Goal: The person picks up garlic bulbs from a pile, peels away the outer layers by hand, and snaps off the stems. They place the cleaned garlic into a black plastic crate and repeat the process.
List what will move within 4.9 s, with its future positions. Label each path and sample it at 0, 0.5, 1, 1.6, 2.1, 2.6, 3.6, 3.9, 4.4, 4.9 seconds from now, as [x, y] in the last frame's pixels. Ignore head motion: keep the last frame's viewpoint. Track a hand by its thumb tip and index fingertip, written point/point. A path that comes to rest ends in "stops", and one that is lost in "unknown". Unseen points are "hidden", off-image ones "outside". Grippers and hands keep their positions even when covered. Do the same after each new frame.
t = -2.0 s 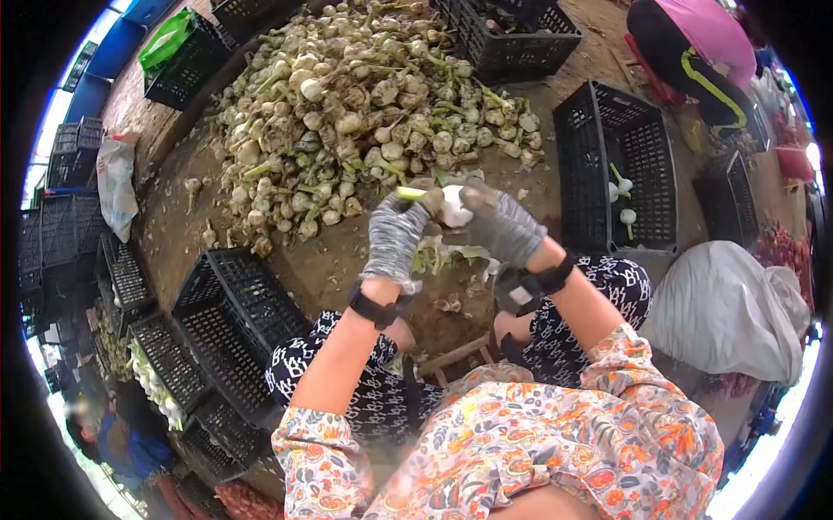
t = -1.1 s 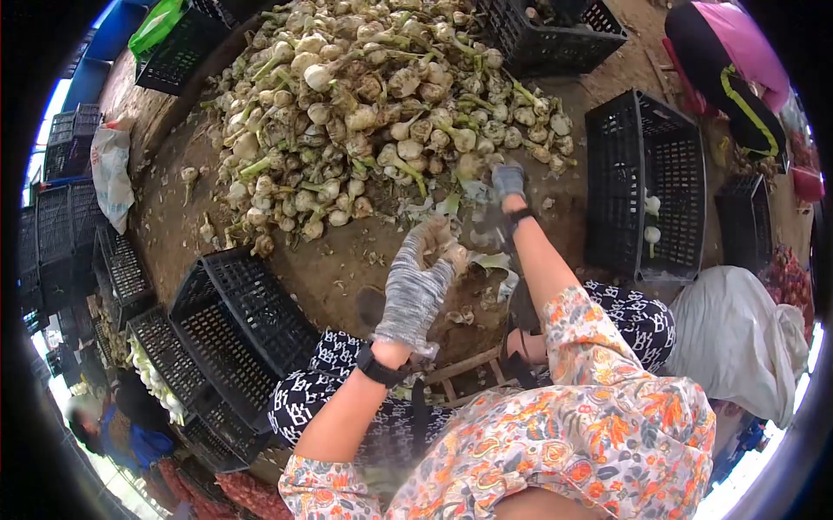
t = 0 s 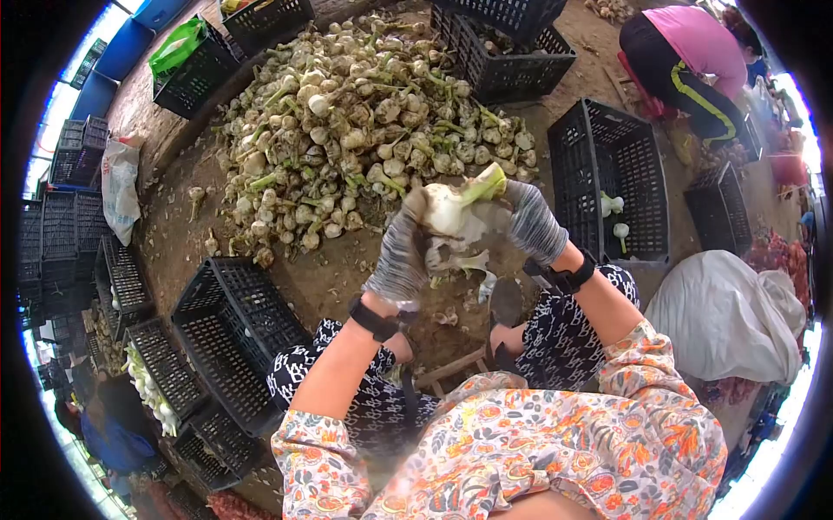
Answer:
garlic bulb with stem: [445, 208] [458, 214] [442, 223] [453, 216] [453, 231] [437, 201] [448, 207] [454, 213] [450, 210] [444, 212]
left hand: [417, 198]/[448, 196] [481, 222]/[450, 173] [479, 224]/[454, 202] [454, 208]/[443, 194] [454, 217]/[454, 198] [418, 193]/[418, 182] [432, 202]/[436, 191] [442, 211]/[446, 198] [435, 208]/[437, 195] [422, 204]/[426, 189]
right hand: [476, 210]/[470, 195] [477, 212]/[471, 211] [464, 223]/[456, 225] [484, 208]/[475, 186] [476, 209]/[470, 206] [462, 210]/[475, 173] [485, 183]/[478, 187] [481, 206]/[475, 202] [484, 199]/[489, 186] [495, 183]/[490, 178]

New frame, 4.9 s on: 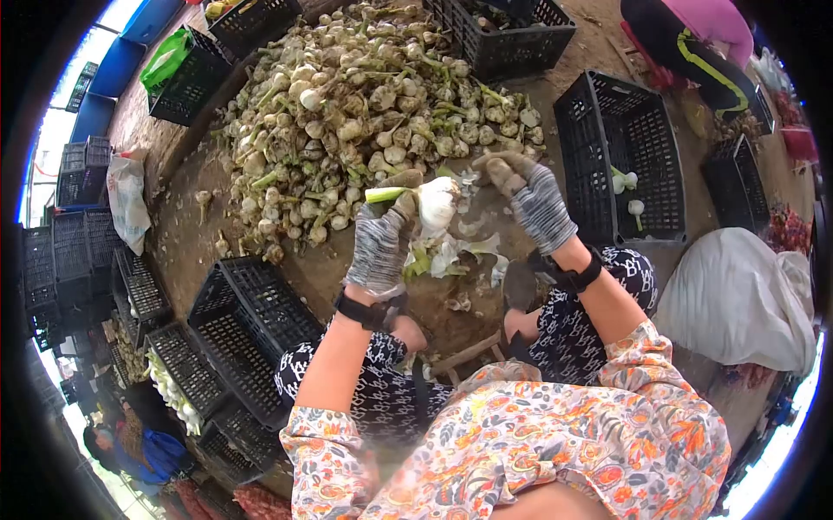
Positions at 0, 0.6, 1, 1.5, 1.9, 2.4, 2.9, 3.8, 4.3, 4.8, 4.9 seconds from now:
garlic bulb with stem: [435, 203] [445, 204] [451, 212] [431, 220] [438, 209] [441, 183] [439, 213] [631, 160] hidden hidden hidden
garlic bulb with stem: [532, 152] [532, 152] [532, 152] [532, 152] [532, 152] [532, 152] [532, 152] [532, 152] [527, 153] [431, 199] [432, 200]
left hand: [410, 196]/[415, 179] [467, 227]/[437, 175] [475, 244]/[447, 187] [402, 181]/[431, 205] [451, 207]/[429, 183] [423, 192]/[426, 184] [409, 195]/[427, 180] [470, 247]/[471, 238] [449, 243]/[448, 233] [455, 224]/[415, 172] [458, 228]/[417, 172]
right hand: [489, 168]/[484, 163] [466, 183]/[463, 175] [471, 198]/[463, 188] [468, 226]/[460, 218] [474, 219]/[465, 205] [482, 210]/[476, 194] [531, 164]/[489, 168] [628, 181]/[613, 161] [534, 144]/[543, 148] [457, 177]/[445, 175] [456, 184]/[445, 173]

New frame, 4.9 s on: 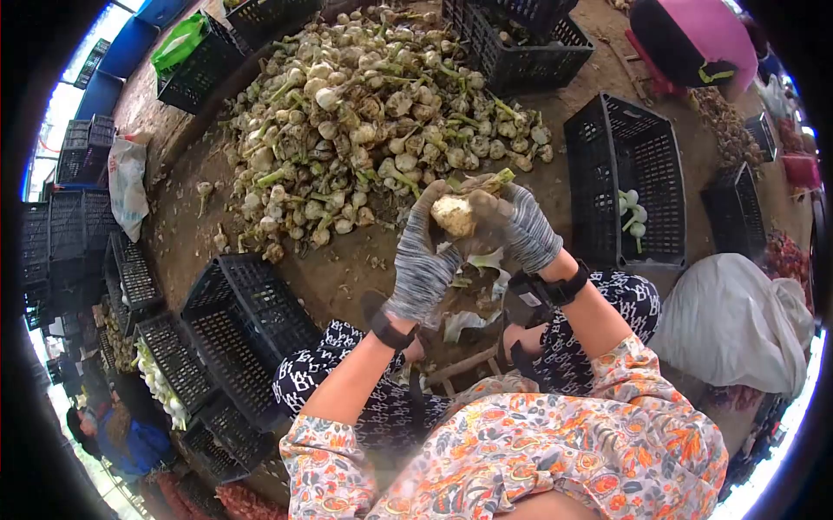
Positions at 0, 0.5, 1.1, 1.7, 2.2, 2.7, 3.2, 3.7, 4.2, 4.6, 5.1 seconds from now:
garlic bulb with stem: [453, 214] [441, 210] [442, 217] [458, 243] [457, 235] [419, 203] [630, 178] hidden hidden hidden hidden
garlic bulb with stem: [523, 162] [523, 162] [523, 162] [523, 162] [523, 162] [523, 162] [523, 162] [519, 171] [434, 207] [449, 211] [455, 216]
left hand: [478, 244]/[441, 186] [441, 222]/[451, 201] [437, 213]/[423, 187] [453, 231]/[453, 212] [428, 222]/[437, 201] [394, 199]/[403, 199] [448, 226]/[450, 215] [441, 231]/[442, 228] [450, 224]/[425, 185] [471, 233]/[444, 183] [433, 185]/[459, 198]
right hand: [480, 200]/[468, 188] [477, 215]/[471, 198] [486, 223]/[476, 209] [510, 202]/[497, 201] [490, 209]/[479, 211] [491, 245]/[480, 216] [638, 205]/[616, 172] [524, 167]/[524, 176] [446, 191]/[446, 196] [464, 197]/[463, 187] [488, 215]/[480, 200]

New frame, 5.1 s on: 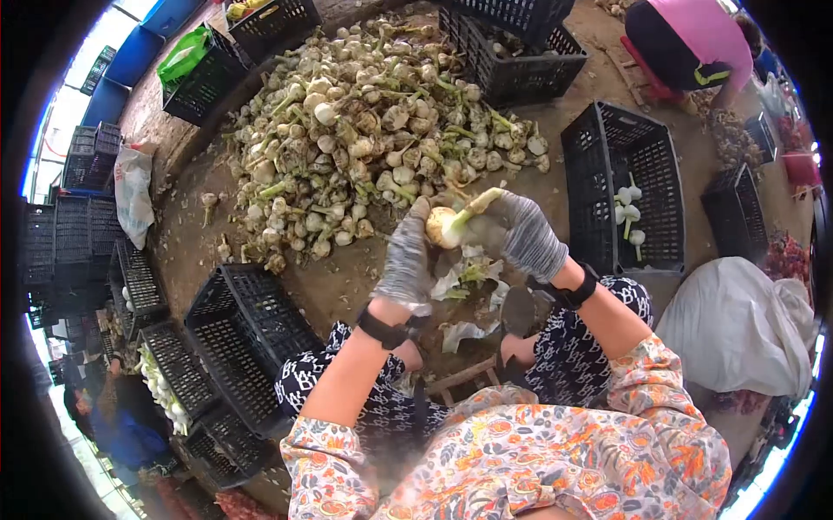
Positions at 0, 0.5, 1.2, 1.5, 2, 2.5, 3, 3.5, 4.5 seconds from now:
garlic bulb with stem: [444, 226] [457, 219] [462, 219] [455, 218] [474, 216] [466, 218] [468, 211] [474, 210] [461, 187]
left hand: [421, 197]/[447, 209] [452, 208]/[442, 207] [477, 211]/[472, 203] [451, 208]/[450, 199] [495, 237]/[473, 191] [456, 206]/[469, 207] [481, 221]/[464, 185] [473, 201]/[460, 187] [438, 188]/[451, 185]
right hand: [474, 225]/[467, 210] [482, 217]/[478, 205] [498, 215]/[487, 209] [520, 202]/[520, 175] [490, 210]/[486, 195] [495, 227]/[491, 211] [491, 222]/[482, 220] [507, 227]/[499, 213] [501, 222]/[509, 184]

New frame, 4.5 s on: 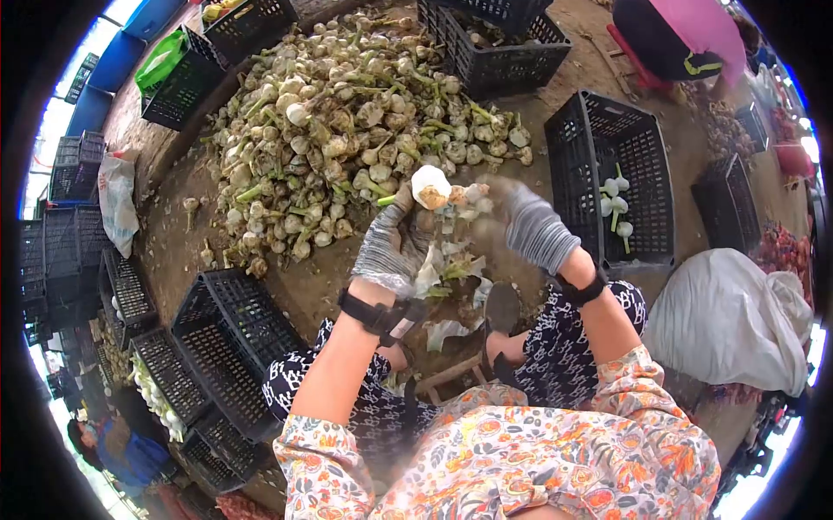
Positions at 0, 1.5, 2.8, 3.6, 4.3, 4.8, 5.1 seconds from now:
garlic bulb with stem: [525, 155] [522, 162] [423, 200] [421, 214] [401, 220] [427, 232] [423, 238]
left hand: [406, 190]/[420, 186] [194, 306]/[186, 298] [456, 226]/[425, 181] [439, 244]/[417, 189] [365, 196]/[401, 200] [431, 227]/[411, 206] [409, 228]/[412, 218]
right hand: [475, 223]/[483, 182] [516, 163]/[521, 167] [447, 198]/[441, 206] [455, 213]/[449, 198] [435, 236]/[431, 216] [446, 225]/[435, 212] [451, 227]/[450, 217]

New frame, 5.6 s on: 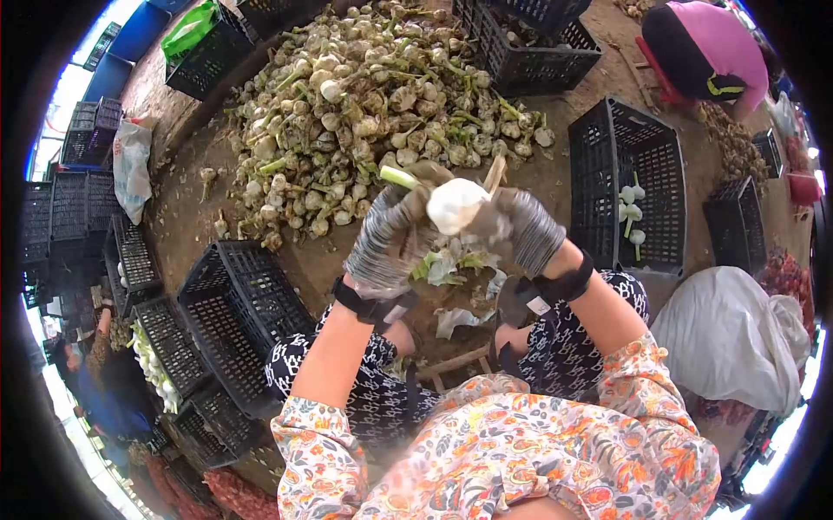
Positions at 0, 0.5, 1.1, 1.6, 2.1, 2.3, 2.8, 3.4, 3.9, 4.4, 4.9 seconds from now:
garlic bulb with stem: [454, 205] [447, 197] [411, 203] hidden hidden hidden hidden hidden hidden hidden hidden
garlic bulb with stem: [544, 135] [544, 135] [544, 135] [544, 135] [535, 142] [525, 147] [414, 192] [424, 206] [401, 196] [435, 214] [444, 229]
left hand: [420, 198]/[436, 174] [421, 189]/[441, 181] [395, 191]/[402, 189] [243, 245]/[246, 240] [247, 208]/[245, 200] [240, 198]/[238, 180] [429, 210]/[415, 173] [455, 236]/[418, 173] [364, 168]/[410, 182] [419, 192]/[421, 180] [416, 212]/[426, 194]
right hand: [497, 198]/[487, 200] [477, 203]/[483, 176] [499, 181]/[498, 182] [552, 142]/[553, 141] [542, 141]/[545, 138] [526, 147]/[536, 148] [447, 210]/[454, 178] [448, 192]/[444, 181] [447, 207]/[438, 193] [465, 190]/[449, 178] [461, 190]/[459, 200]

